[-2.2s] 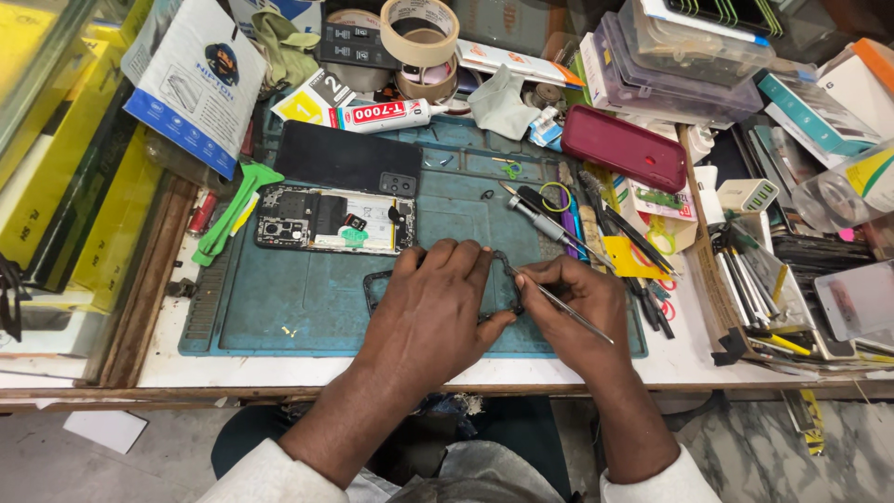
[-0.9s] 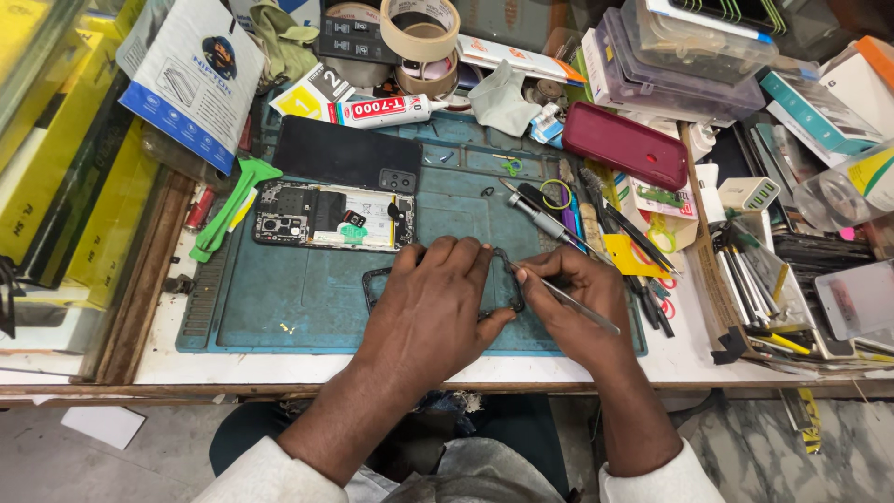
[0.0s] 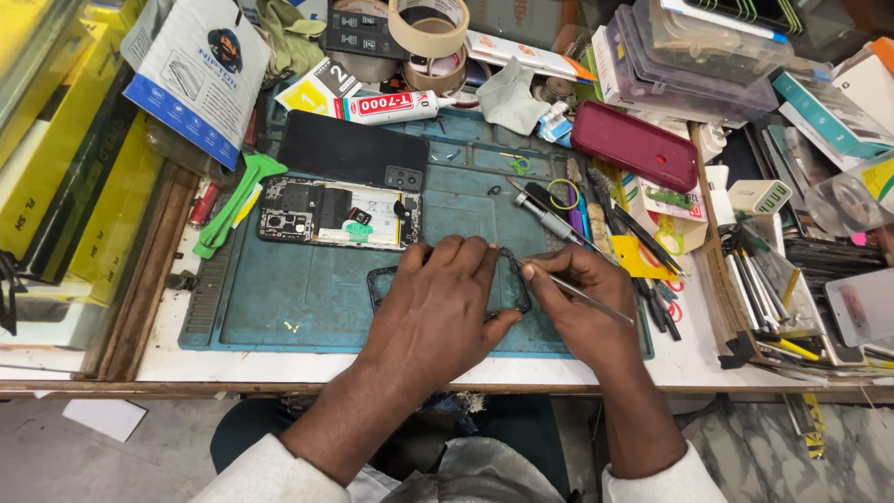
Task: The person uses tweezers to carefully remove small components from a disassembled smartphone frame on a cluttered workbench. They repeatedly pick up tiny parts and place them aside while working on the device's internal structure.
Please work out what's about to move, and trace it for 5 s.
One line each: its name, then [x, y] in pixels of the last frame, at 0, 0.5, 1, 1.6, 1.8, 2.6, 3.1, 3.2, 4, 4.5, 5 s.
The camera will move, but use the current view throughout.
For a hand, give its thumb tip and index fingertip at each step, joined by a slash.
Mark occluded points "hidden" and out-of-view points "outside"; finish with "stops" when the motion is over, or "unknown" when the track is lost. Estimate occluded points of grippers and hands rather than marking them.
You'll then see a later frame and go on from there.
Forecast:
metal tweezers: [578, 293] [585, 298] [587, 301] [585, 301] [576, 306] [589, 304] [580, 312] [587, 304] [580, 316] stops
left hand: [515, 325]/[487, 256] [516, 324]/[488, 258] [516, 324]/[487, 252] [514, 326]/[486, 256] [515, 326]/[488, 253] [514, 327]/[486, 256] [513, 327]/[486, 255] [512, 328]/[484, 257] [502, 281]/[499, 275] [508, 273]/[511, 268] [501, 285]/[500, 272]

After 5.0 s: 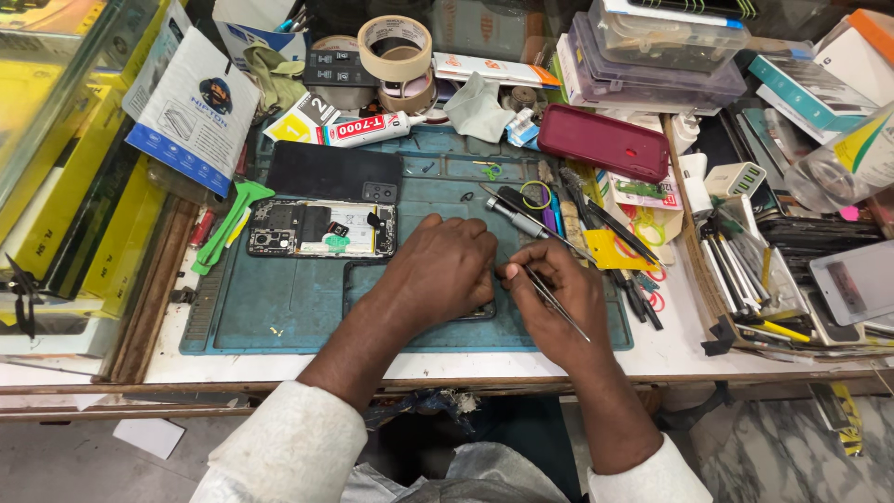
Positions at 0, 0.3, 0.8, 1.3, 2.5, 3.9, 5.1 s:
metal tweezers: [555, 303] [541, 304] [526, 310] [529, 309] [513, 315] [502, 218] [599, 318]
black hollow phone frame: [419, 291] [417, 294] [416, 295] [418, 293] [416, 292] [465, 266] [479, 267]
left hand: [481, 275]/[480, 264] [476, 280]/[476, 266] [467, 288]/[466, 275] [440, 318]/[434, 308] [357, 336]/[333, 305] [468, 359]/[440, 333] [479, 254]/[490, 225]
right hand: [511, 269]/[516, 263] [505, 275]/[507, 264] [468, 332]/[498, 266] [469, 331]/[498, 265] [464, 327]/[481, 278] [470, 219]/[469, 202] [556, 294]/[559, 273]

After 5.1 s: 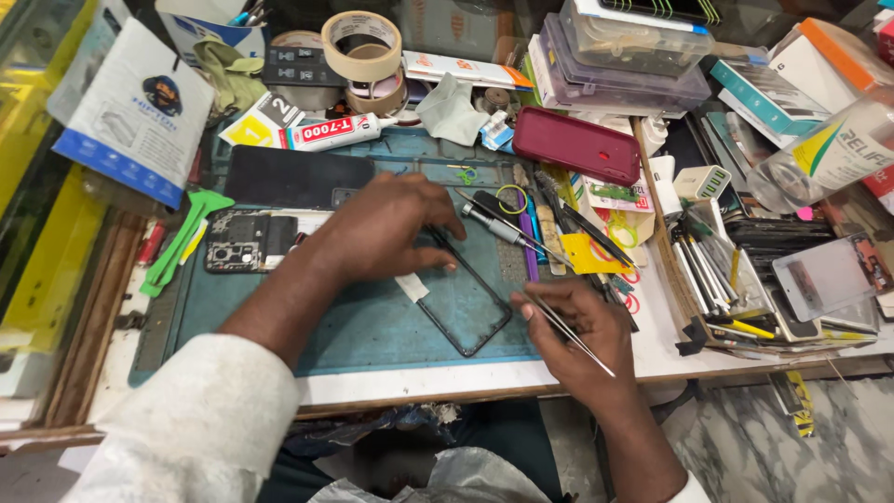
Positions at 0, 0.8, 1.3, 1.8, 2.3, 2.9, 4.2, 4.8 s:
metal tweezers: [570, 334] [548, 331] [547, 328] [537, 328] [530, 325] [527, 333] [524, 334] [540, 327]
right hand: [527, 310]/[529, 288] [505, 312]/[510, 299] [501, 306]/[508, 294] [495, 305]/[502, 293] [490, 301]/[500, 295] [493, 304]/[494, 297] [490, 307]/[491, 300] [493, 303]/[504, 295]

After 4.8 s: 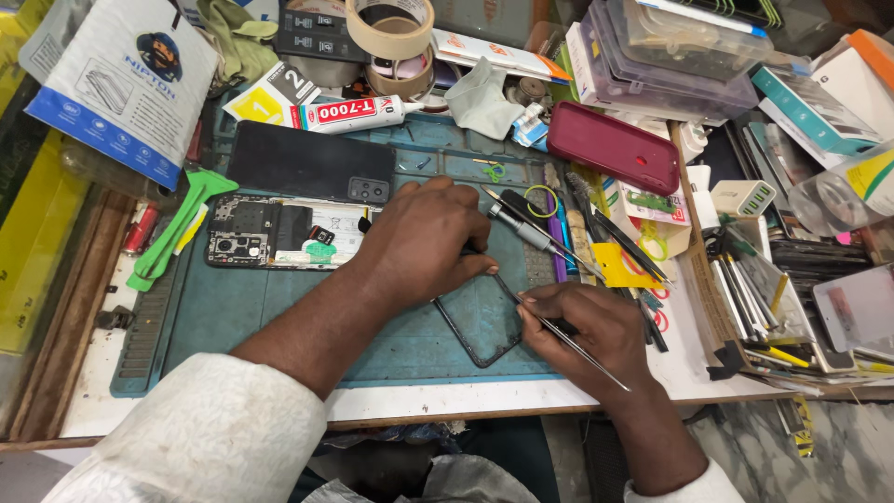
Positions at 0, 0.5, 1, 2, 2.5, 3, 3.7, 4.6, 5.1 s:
metal tweezers: [576, 348] [560, 343] [577, 336] [564, 349] [575, 333] [598, 319] [601, 304] [576, 323] [560, 326]
left hand: [491, 275]/[474, 254] [493, 275]/[475, 253] [493, 273]/[475, 253] [492, 273]/[475, 250] [492, 272]/[474, 252] [514, 291]/[522, 261] [479, 259]/[472, 253] [468, 265]/[453, 214] [468, 262]/[453, 214]
right hand: [524, 316]/[538, 309] [520, 311]/[530, 305] [521, 309]/[540, 306] [519, 310]/[529, 306] [532, 296]/[541, 287] [546, 295]/[557, 279] [552, 288]/[562, 267] [527, 300]/[528, 284] [518, 297]/[522, 284]

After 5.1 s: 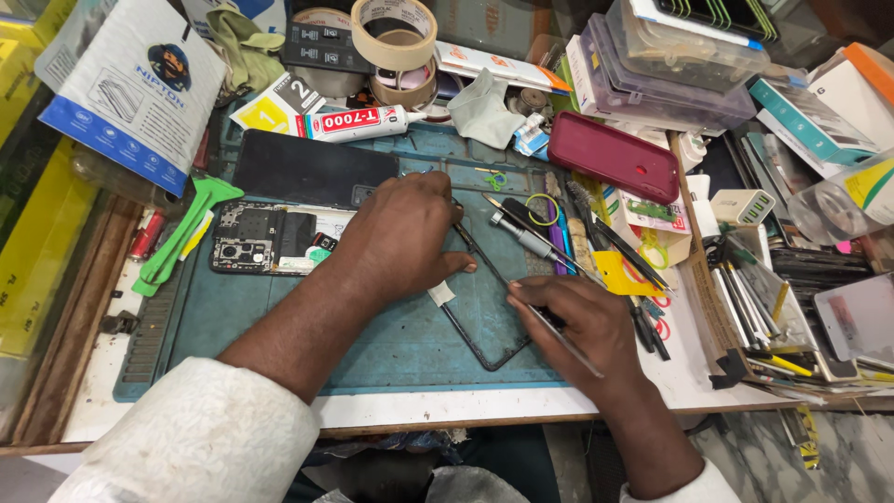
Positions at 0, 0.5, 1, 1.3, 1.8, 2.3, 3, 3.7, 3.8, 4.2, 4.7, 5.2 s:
metal tweezers: [559, 335] [570, 333] [555, 334] [558, 332] [566, 323] [580, 320] [585, 311] [543, 270] [543, 273] [534, 276] [521, 282] [533, 275]
left hand: [468, 273]/[453, 225] [468, 273]/[452, 230] [468, 274]/[453, 225] [468, 274]/[452, 224] [468, 273]/[454, 223] [501, 287]/[506, 239] [468, 298]/[442, 292] [453, 276]/[427, 220] [450, 276]/[421, 227] [453, 278]/[424, 234] [454, 277]/[433, 228] [450, 276]/[430, 225]
right hand: [518, 307]/[521, 294] [521, 307]/[525, 295] [519, 310]/[516, 294] [518, 310]/[516, 289] [532, 293]/[535, 274] [533, 302]/[540, 280] [541, 296]/[548, 275] [498, 256]/[495, 243] [498, 258]/[496, 244] [494, 262]/[494, 248] [491, 265]/[487, 249] [492, 259]/[494, 244]

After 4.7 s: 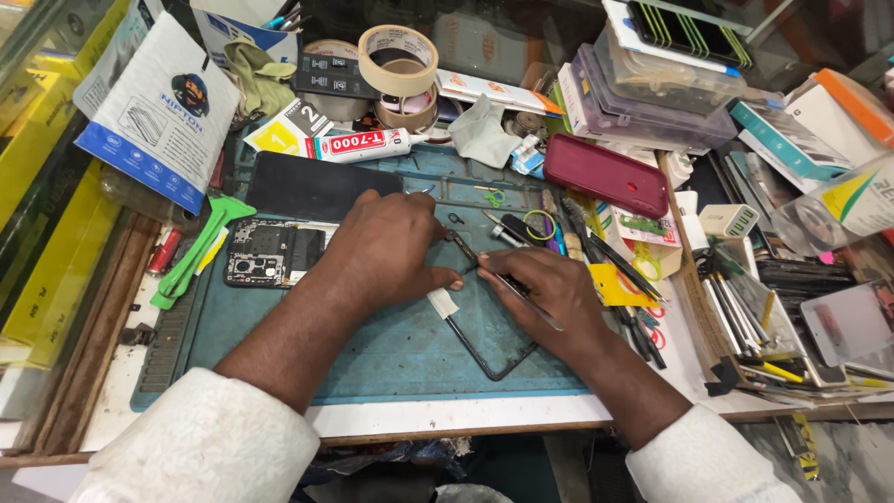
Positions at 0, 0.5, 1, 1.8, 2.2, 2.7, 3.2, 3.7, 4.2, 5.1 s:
metal tweezers: [520, 295] [531, 289] [527, 288] [533, 281] [525, 289] [542, 283] [567, 281] [577, 274] [566, 289] [630, 399]
left hand: [454, 292]/[433, 244] [451, 290]/[431, 242] [450, 289]/[426, 246] [452, 291]/[428, 245] [452, 291]/[432, 243] [453, 291]/[428, 240] [480, 264]/[478, 248] [456, 213]/[416, 245] [487, 320]/[484, 326] [435, 340]/[479, 265]
right hand: [490, 279]/[486, 264] [491, 273]/[493, 259] [487, 272]/[490, 262] [489, 268]/[491, 259] [488, 274]/[487, 258] [502, 262]/[504, 249] [519, 271]/[519, 257] [538, 251]/[530, 235] [532, 255]/[527, 240] [587, 360]/[582, 331]

